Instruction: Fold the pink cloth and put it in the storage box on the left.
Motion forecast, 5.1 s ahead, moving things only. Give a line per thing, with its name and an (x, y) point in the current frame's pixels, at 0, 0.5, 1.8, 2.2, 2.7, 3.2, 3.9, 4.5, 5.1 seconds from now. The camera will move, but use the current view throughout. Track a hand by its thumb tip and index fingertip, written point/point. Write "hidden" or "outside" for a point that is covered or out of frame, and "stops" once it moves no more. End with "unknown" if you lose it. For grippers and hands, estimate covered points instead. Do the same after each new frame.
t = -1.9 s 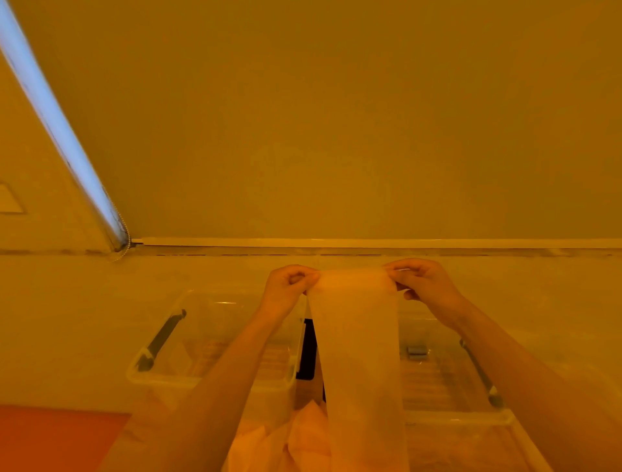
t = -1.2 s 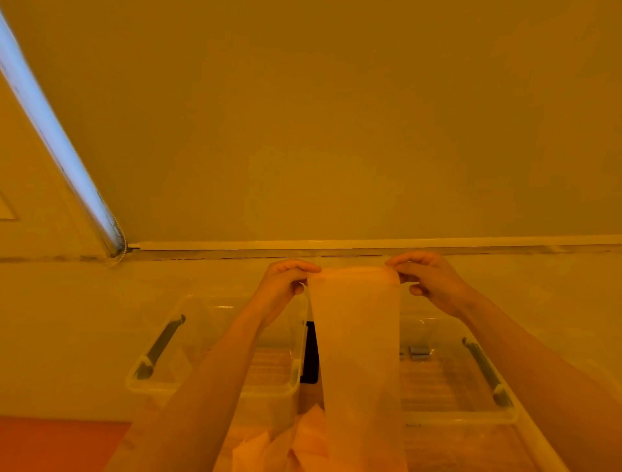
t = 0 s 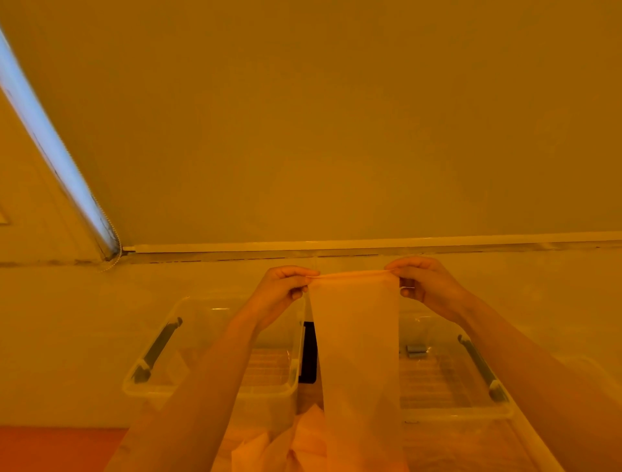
left hand: (309, 282)/(318, 275) (312, 284)/(314, 280) (322, 269)/(328, 266) (330, 271)/(333, 264) (329, 269)/(333, 268) (330, 274)/(333, 265) (331, 269)/(341, 266) (335, 272)/(339, 270) (338, 275)/(342, 265)
right hand: (394, 272)/(385, 269) (391, 280)/(384, 275) (403, 270)/(396, 264) (405, 272)/(400, 267) (404, 272)/(397, 266) (400, 277)/(395, 268) (408, 271)/(400, 268) (405, 277)/(400, 275) (406, 278)/(401, 267)

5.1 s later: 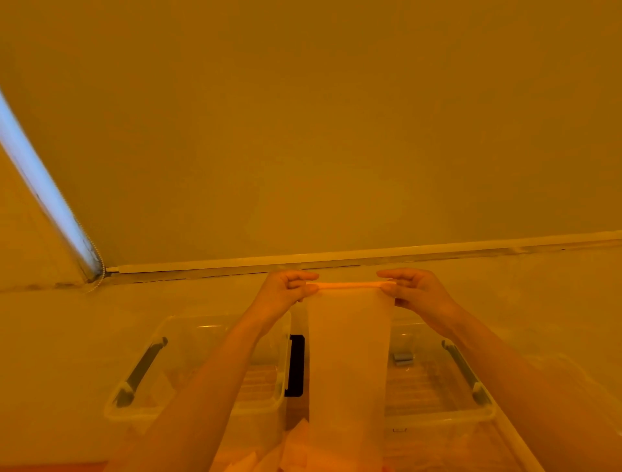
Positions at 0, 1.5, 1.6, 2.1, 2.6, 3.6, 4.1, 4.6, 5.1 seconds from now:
right hand: (382, 285)/(377, 275) (387, 284)/(379, 276) (386, 283)/(378, 275) (380, 288)/(375, 285) (382, 281)/(373, 275) (387, 284)/(379, 278) (385, 292)/(379, 287) (390, 286)/(382, 280) (384, 289)/(379, 285)

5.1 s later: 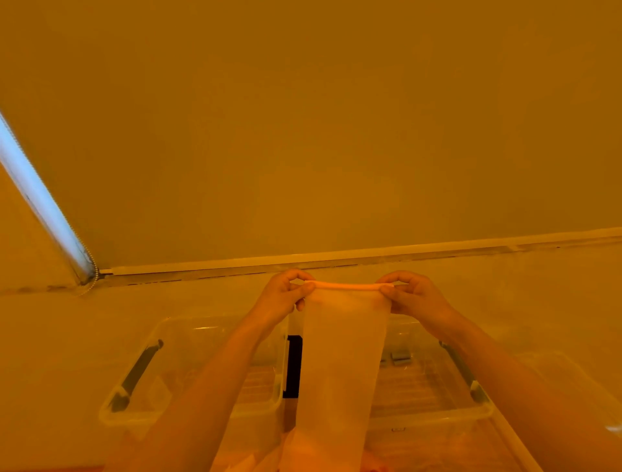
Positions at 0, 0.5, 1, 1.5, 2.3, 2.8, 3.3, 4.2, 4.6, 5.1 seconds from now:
right hand: (383, 289)/(377, 285) (383, 287)/(377, 280) (379, 291)/(376, 287) (384, 285)/(377, 277) (383, 290)/(374, 280) (379, 288)/(374, 279) (378, 284)/(369, 274) (378, 287)/(372, 279) (377, 284)/(371, 271) (376, 283)/(366, 275)

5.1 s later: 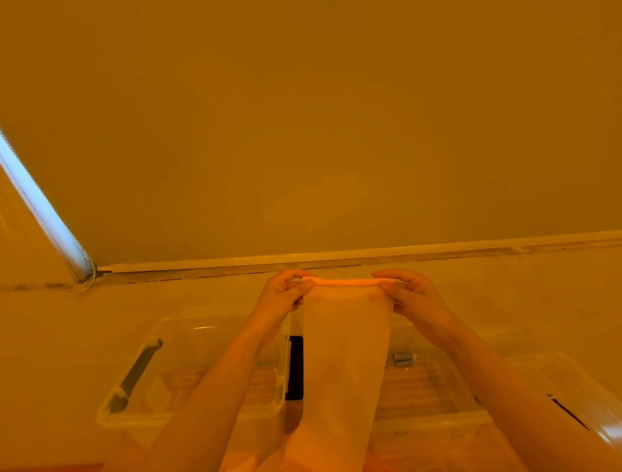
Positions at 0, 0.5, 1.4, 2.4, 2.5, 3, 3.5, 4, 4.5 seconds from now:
long pink cloth: (342, 375) (338, 380) (361, 406) (429, 457) (429, 457) (410, 447) (394, 439) (382, 432) (376, 434)
left hand: (311, 281)/(318, 277) (309, 283)/(313, 276) (326, 291)/(334, 288) (388, 372)/(388, 366) (381, 372)/(385, 368) (358, 363)/(363, 359) (345, 363)/(350, 360) (336, 365)/(334, 348) (333, 366)/(338, 353)
right hand: (383, 285)/(373, 276) (378, 288)/(372, 274) (409, 296)/(402, 289) (457, 363)/(452, 359) (456, 366)/(447, 357) (442, 364)/(436, 351) (423, 360)/(416, 351) (411, 359)/(399, 343) (408, 364)/(401, 352)

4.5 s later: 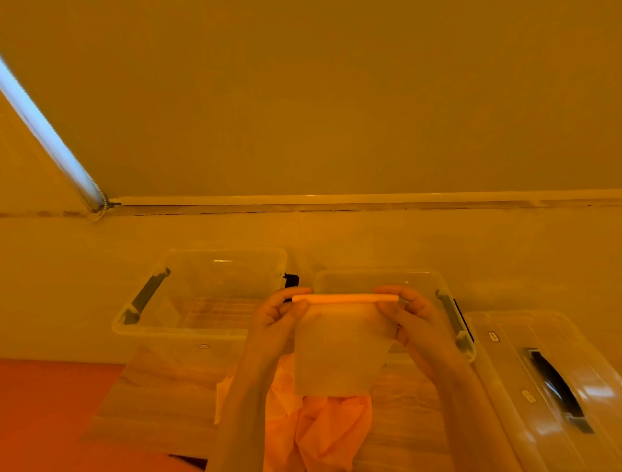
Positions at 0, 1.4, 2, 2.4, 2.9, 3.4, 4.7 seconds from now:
right hand: (378, 304)/(373, 292) (378, 307)/(375, 294) (377, 301)/(373, 301) (373, 300)/(373, 295) (375, 305)/(371, 306) (379, 300)/(371, 291) (372, 307)/(364, 302)

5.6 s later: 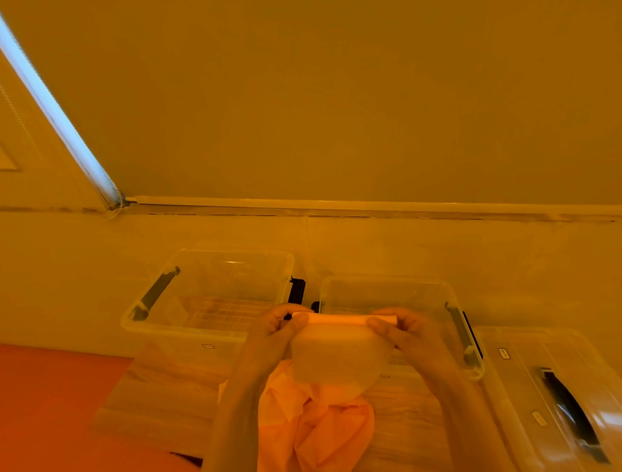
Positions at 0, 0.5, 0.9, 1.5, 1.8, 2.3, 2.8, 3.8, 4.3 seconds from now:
left hand: (305, 311)/(313, 308) (303, 309)/(309, 300) (306, 308)/(312, 305) (310, 306)/(312, 292) (310, 302)/(315, 297) (317, 307)/(320, 292) (316, 298)/(320, 297) (315, 302)/(318, 288) (314, 295)/(321, 291)
right hand: (371, 318)/(367, 315) (371, 311)/(366, 303) (374, 316)/(368, 308) (371, 313)/(372, 295) (377, 307)/(373, 300) (381, 311)/(378, 295) (388, 309)/(381, 301) (384, 312)/(380, 300) (385, 307)/(380, 297)

